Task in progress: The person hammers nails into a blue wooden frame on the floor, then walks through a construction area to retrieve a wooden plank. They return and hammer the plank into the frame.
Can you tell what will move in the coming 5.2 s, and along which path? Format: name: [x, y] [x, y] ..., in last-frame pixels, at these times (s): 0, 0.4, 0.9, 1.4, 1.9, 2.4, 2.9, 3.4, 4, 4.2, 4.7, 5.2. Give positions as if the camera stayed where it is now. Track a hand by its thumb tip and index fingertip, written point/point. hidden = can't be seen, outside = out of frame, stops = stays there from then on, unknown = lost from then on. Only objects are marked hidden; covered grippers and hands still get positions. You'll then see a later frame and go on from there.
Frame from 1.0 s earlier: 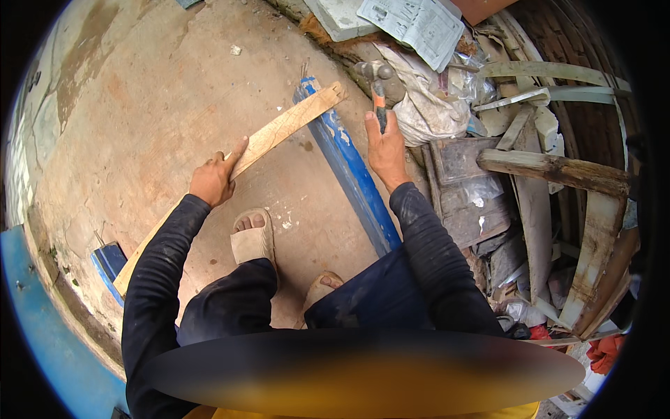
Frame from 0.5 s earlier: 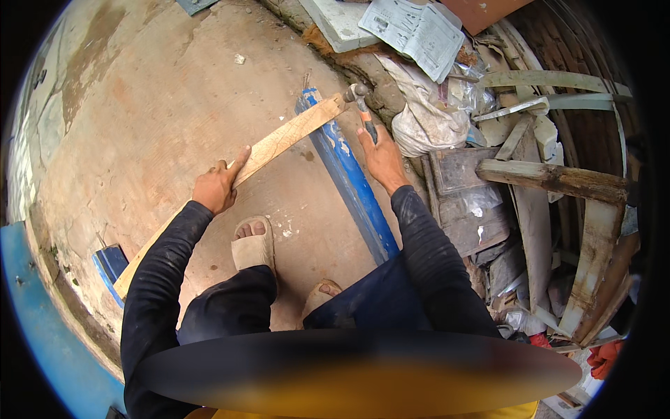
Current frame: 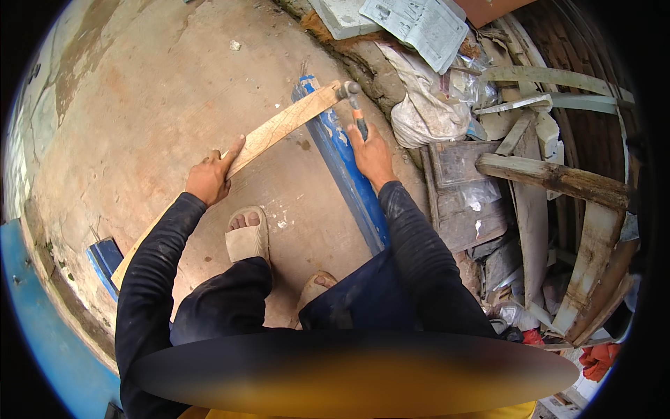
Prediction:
long light wooden plank: [229, 166] [227, 168] [227, 168] [227, 169] [220, 165] [204, 107] [463, 356] outside outside outside outside outside
hammer with orange and black handle: [356, 109] [369, 92] [385, 93] [351, 95] [394, 184] [387, 375] outside outside outside outside [341, 415] outside
left hand: [222, 178]/[241, 138] [221, 177]/[241, 137] [221, 176]/[241, 138] [222, 175]/[243, 139] [212, 183]/[225, 136] [193, 144]/[209, 130] [465, 375]/[450, 349] outside outside outside outside outside
right hand: [355, 121]/[364, 129] [360, 111]/[369, 123] [371, 106]/[371, 114] [346, 110]/[354, 122] [392, 196]/[402, 202] [374, 377]/[358, 385] outside outside outside outside [342, 410]/[333, 411] outside

